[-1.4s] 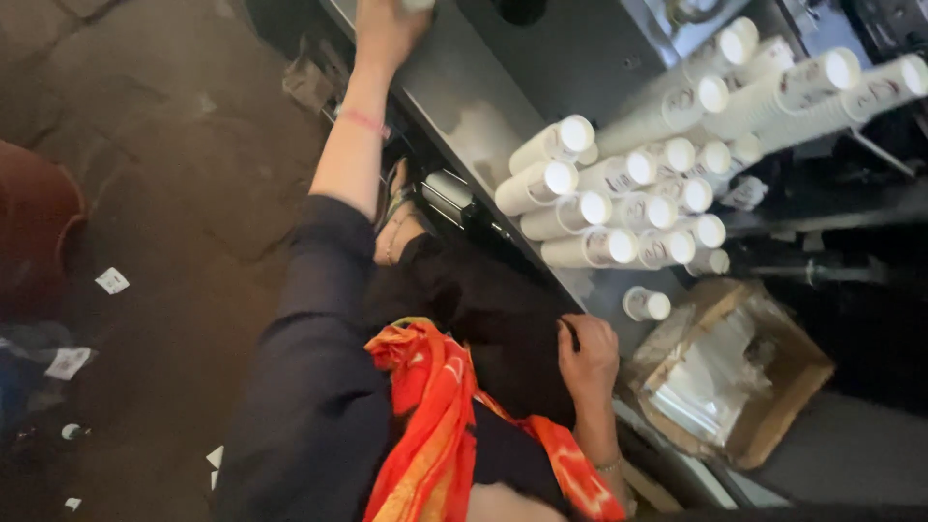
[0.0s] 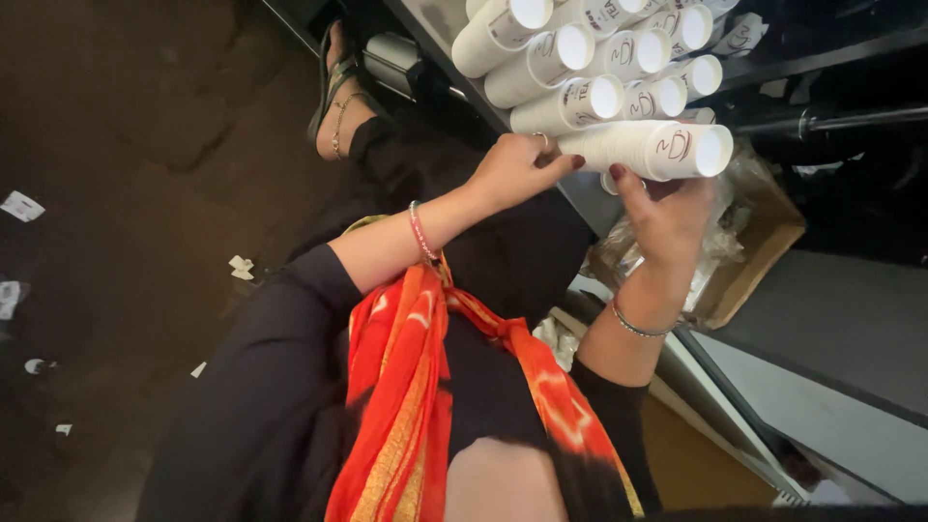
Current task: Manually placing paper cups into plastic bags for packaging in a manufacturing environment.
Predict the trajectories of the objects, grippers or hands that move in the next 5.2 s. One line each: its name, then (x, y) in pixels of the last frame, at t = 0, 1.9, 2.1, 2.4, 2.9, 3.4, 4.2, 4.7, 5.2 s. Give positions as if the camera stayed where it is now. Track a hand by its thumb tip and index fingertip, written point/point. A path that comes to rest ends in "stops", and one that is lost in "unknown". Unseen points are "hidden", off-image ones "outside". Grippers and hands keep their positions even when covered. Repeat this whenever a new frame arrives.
stack of white paper cups: (645, 149) (613, 140) stops
tall stack of white paper cups: hidden hidden hidden outside (674, 237) (681, 178) (688, 168) (668, 180) (760, 261)
right hand: (617, 172)/(670, 126) (595, 159)/(613, 142) (592, 161)/(608, 150) (588, 169)/(581, 161) (585, 245)/(617, 200) (587, 189)/(635, 146) (582, 185)/(631, 150) (587, 198)/(627, 149) (642, 232)/(703, 206)

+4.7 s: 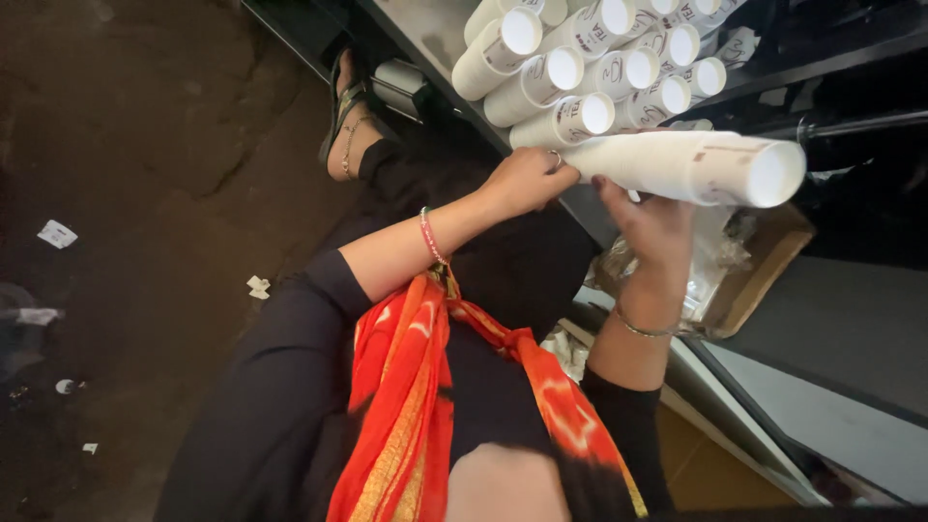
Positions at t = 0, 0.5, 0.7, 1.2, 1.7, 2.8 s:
tall stack of white paper cups: (682, 165) (778, 238) (653, 210) (598, 168) (601, 170) (601, 162)
left hand: (575, 170)/(554, 192) (589, 193)/(569, 192) (564, 199)/(557, 193) (538, 182)/(521, 181) (556, 177)/(533, 194) (522, 175)/(517, 171)
right hand: (603, 185)/(639, 136) (658, 216)/(717, 187) (588, 217)/(622, 189) (548, 191)/(573, 161) (575, 182)/(622, 147) (693, 195)/(723, 171)

